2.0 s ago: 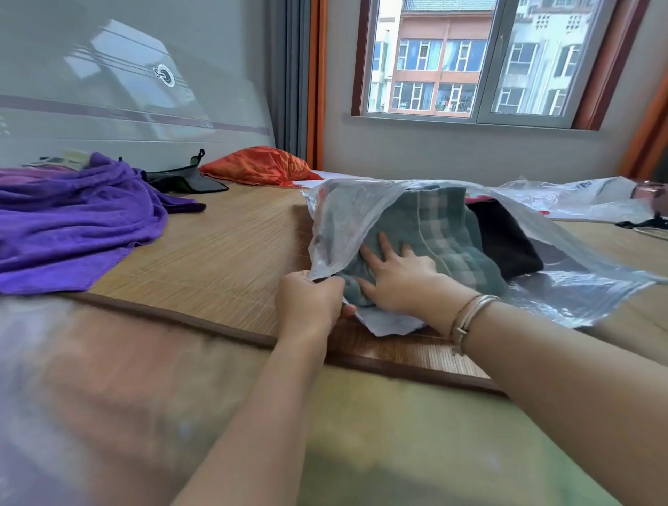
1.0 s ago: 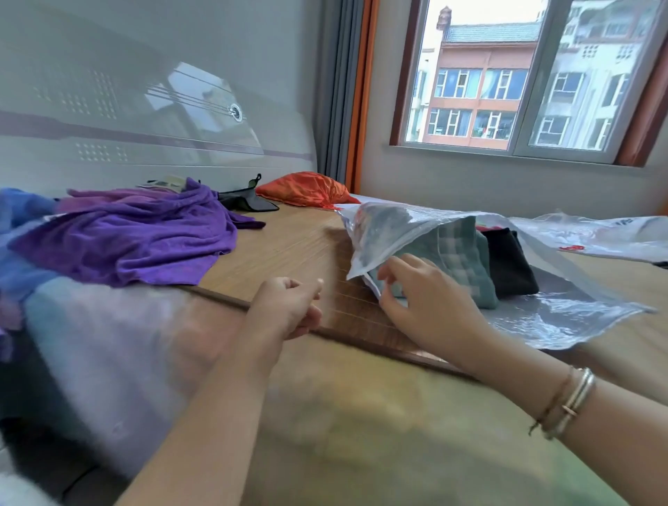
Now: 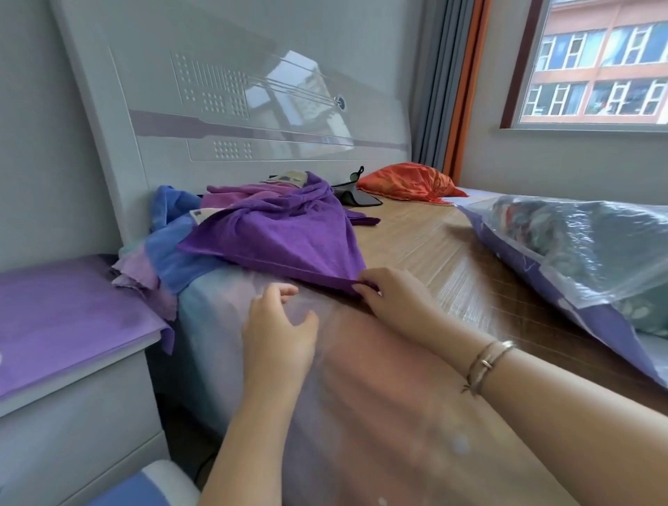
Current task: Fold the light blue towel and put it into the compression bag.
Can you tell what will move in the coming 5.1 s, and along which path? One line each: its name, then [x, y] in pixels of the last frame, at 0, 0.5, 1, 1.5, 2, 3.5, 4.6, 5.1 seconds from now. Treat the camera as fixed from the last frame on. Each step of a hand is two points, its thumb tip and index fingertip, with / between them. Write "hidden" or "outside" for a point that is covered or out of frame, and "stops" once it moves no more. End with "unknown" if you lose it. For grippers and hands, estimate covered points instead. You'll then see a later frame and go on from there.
purple monogram towel: [287, 235] [381, 301] [423, 388] [428, 415] [420, 413] [451, 320] [597, 487] [538, 434]
left hand: [308, 311]/[298, 291] [431, 363]/[429, 351] [551, 414]/[508, 403] [423, 344]/[393, 308] [473, 346]/[439, 339] [368, 33]/[392, 16] outside outside/[657, 298]
right hand: [356, 282]/[359, 292] [528, 316]/[522, 328] [546, 354]/[587, 387] [497, 343]/[494, 335] [458, 338]/[460, 327] outside outside outside

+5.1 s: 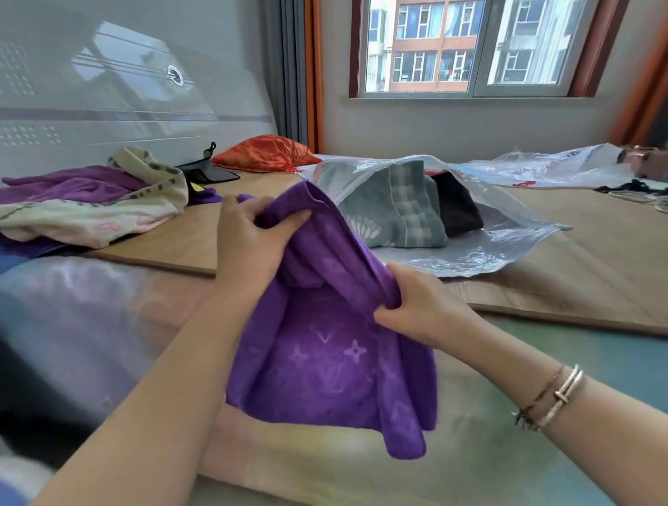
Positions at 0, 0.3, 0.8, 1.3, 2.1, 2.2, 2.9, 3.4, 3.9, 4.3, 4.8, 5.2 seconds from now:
purple monogram towel: [329, 329] [329, 319] [315, 338] [305, 332] [310, 335] [312, 336] [316, 340] [322, 340] [301, 318] [236, 228] [187, 205] [141, 187]
left hand: [313, 204]/[296, 218] [262, 203]/[248, 205] [374, 303]/[343, 242] [306, 246]/[320, 252] [329, 258]/[316, 241] [327, 260]/[313, 245] [341, 251]/[350, 251] [339, 258]/[328, 253] [342, 230]/[333, 249] [162, 180]/[156, 200] outside outside
right hand: [375, 309]/[385, 294] [394, 276]/[395, 278] [362, 229]/[368, 225] [342, 261]/[341, 243] [374, 283]/[389, 277] [368, 275]/[387, 268] [344, 260]/[345, 237] [344, 260]/[335, 243] [341, 185]/[350, 176] outside outside [232, 41]/[224, 55]

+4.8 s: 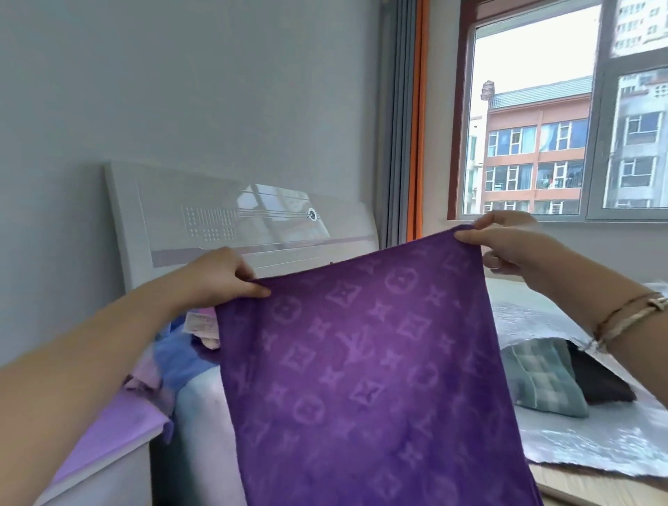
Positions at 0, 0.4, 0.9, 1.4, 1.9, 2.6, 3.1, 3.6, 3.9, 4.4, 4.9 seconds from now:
purple monogram towel: [365, 376] [318, 346] [319, 312] [335, 389] [339, 390] [333, 383] [352, 375] [364, 374] [370, 376] [385, 439] [484, 479]
left hand: [269, 292]/[239, 298] [232, 256]/[230, 249] [219, 304]/[229, 292] [232, 374]/[238, 374] [271, 332]/[275, 329] [270, 376]/[253, 386] [335, 315]/[331, 308] [349, 360]/[330, 366] [378, 372]/[351, 376] [414, 409]/[419, 390] [556, 429]/[562, 413]
right hand: [455, 235]/[471, 233] [389, 239]/[381, 244] [401, 287]/[406, 287] [402, 347]/[405, 345] [398, 342]/[396, 329] [330, 375]/[342, 357] [375, 338]/[375, 320] [405, 391]/[400, 362] [428, 407]/[417, 381] [495, 436]/[479, 368] [578, 459]/[572, 442]

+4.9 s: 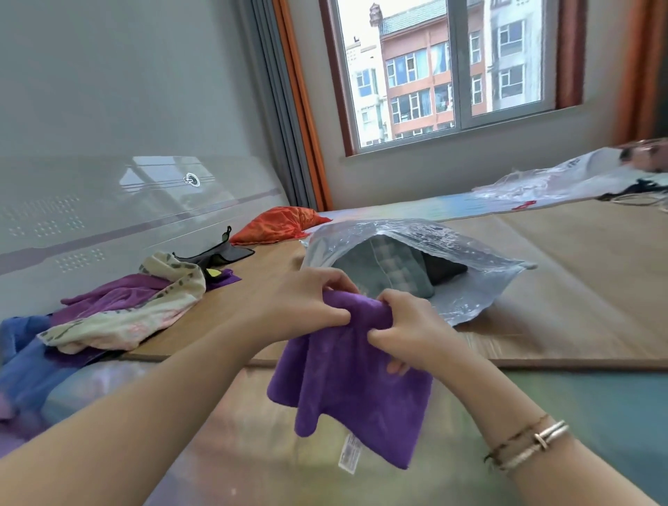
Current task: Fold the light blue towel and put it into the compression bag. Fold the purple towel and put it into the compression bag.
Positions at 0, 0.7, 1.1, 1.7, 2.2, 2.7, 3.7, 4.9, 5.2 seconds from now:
clear plastic compression bag: [407, 263] [432, 266] [432, 273] [431, 267] [434, 257] [396, 257] stops
purple monogram towel: [355, 376] [374, 324] [358, 290] [374, 269] [364, 265] stops
cream towel with pink lantern stripe: [141, 316] [141, 316] [141, 316] [141, 316] [141, 316] [141, 316] [127, 320] [263, 400] [259, 403]
left hand: [350, 314]/[361, 299] [303, 299]/[299, 295] [292, 298]/[281, 306] [293, 311]/[286, 326] [298, 304]/[299, 319] [211, 329]/[215, 340] [90, 398]/[93, 402] [219, 375]/[217, 371] [246, 359]/[258, 353]
right hand: [375, 332]/[374, 320] [354, 271]/[357, 267] [333, 266]/[331, 261] [313, 291]/[322, 272] [313, 295]/[327, 287] [264, 330]/[267, 327] [146, 325]/[138, 337] [239, 351]/[233, 354] [220, 329]/[242, 347]

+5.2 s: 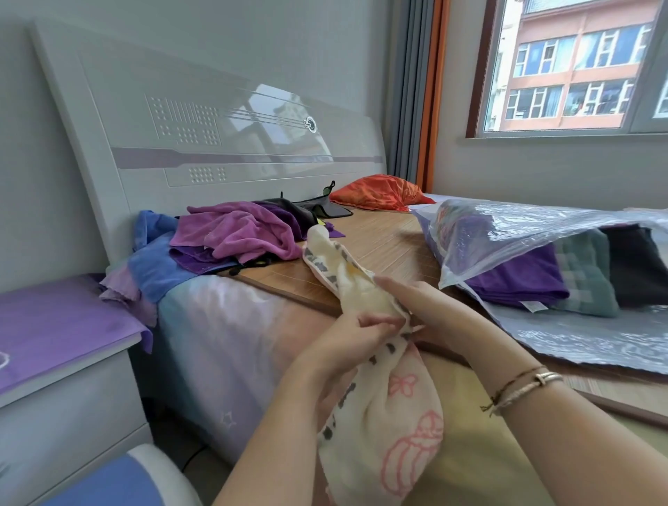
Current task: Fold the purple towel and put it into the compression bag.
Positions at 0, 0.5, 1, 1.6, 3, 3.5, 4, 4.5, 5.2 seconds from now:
cream towel with pink lantern stripe: [376, 376] [387, 370] [369, 371] [447, 293] [569, 337] [539, 346] [539, 370] outside outside
left hand: [399, 325]/[414, 323] [347, 320]/[360, 320] [336, 302]/[341, 313] [266, 75]/[243, 92] [437, 160]/[444, 170] [429, 197]/[435, 200] [438, 214]/[437, 224] outside outside
right hand: [368, 280]/[378, 308] [401, 318]/[388, 320] [404, 279]/[397, 284] outside outside outside outside outside outside

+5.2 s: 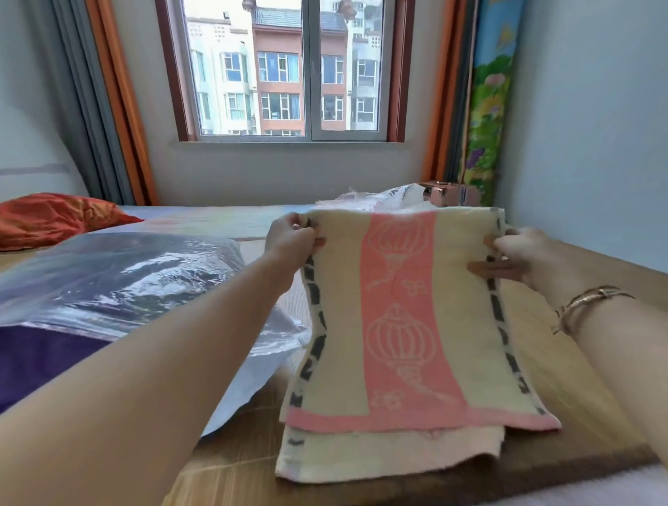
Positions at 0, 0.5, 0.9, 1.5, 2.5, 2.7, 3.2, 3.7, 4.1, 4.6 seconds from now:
cream towel with pink lantern stripe: [402, 339] [412, 362] [421, 367] [412, 363] [435, 385] [451, 396] [397, 418] [393, 454] outside outside
left hand: [313, 235]/[314, 231] [338, 309]/[345, 336] [341, 388]/[348, 374] [445, 432]/[435, 372] [456, 463]/[455, 397] [483, 427]/[476, 407] [314, 357]/[316, 388] [354, 406]/[348, 406] [314, 486]/[312, 481] outside
right hand: [490, 249]/[480, 242] [499, 331]/[495, 334] [492, 352]/[506, 360] [478, 332]/[463, 334] [553, 391]/[535, 382] [542, 336]/[526, 316] [372, 314]/[370, 305] [366, 384]/[360, 355] [385, 449]/[389, 439] outside

